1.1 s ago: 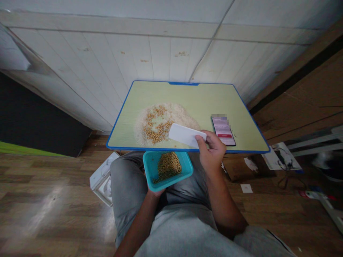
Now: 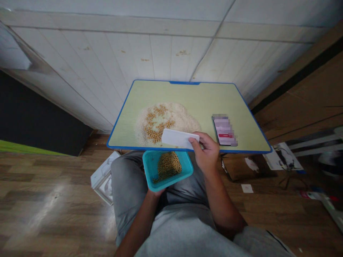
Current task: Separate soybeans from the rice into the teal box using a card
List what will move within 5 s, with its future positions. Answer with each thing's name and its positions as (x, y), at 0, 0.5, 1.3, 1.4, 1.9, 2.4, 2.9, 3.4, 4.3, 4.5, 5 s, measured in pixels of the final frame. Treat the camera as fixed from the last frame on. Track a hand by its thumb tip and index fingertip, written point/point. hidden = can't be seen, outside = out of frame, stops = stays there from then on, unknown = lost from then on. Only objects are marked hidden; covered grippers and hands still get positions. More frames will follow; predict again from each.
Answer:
white card: (180, 138) (175, 140) (185, 132) (187, 126) (180, 118) (181, 118) (185, 117) (177, 122) (178, 123) (179, 123) (177, 126)
right hand: (190, 138)/(189, 137) (185, 140)/(184, 139) (195, 132)/(196, 130) (198, 126)/(198, 124) (189, 117)/(187, 116) (190, 117)/(188, 116) (193, 116)/(191, 115) (187, 120)/(184, 119) stops

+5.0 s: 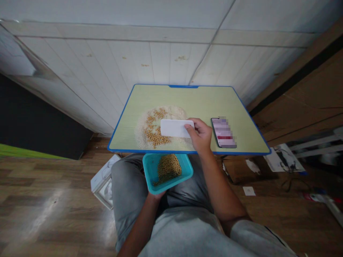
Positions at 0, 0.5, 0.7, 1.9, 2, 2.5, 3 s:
white card: (177, 128) (179, 128) (179, 129) (179, 134) (179, 135) stops
right hand: (186, 124)/(185, 123) (187, 124)/(186, 123) (187, 125)/(186, 124) (187, 127)/(187, 128) (186, 128)/(186, 129) stops

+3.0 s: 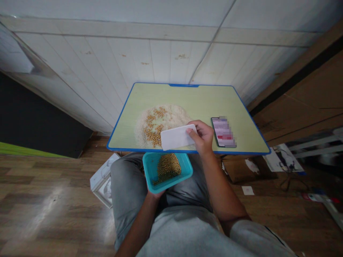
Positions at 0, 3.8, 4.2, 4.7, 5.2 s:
white card: (178, 137) (179, 137) (190, 139) stops
right hand: (186, 129)/(187, 130) (188, 132)/(189, 131) (199, 137)/(200, 135) stops

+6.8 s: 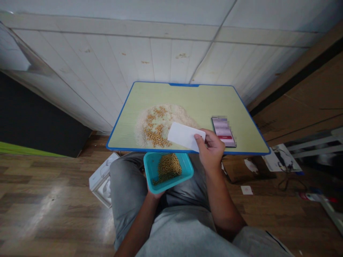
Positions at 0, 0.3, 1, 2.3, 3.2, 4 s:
right hand: (195, 135)/(196, 133) (195, 136)/(195, 134) (196, 138)/(196, 136) (196, 140)/(196, 139) (203, 136)/(203, 136) (198, 139)/(198, 138)

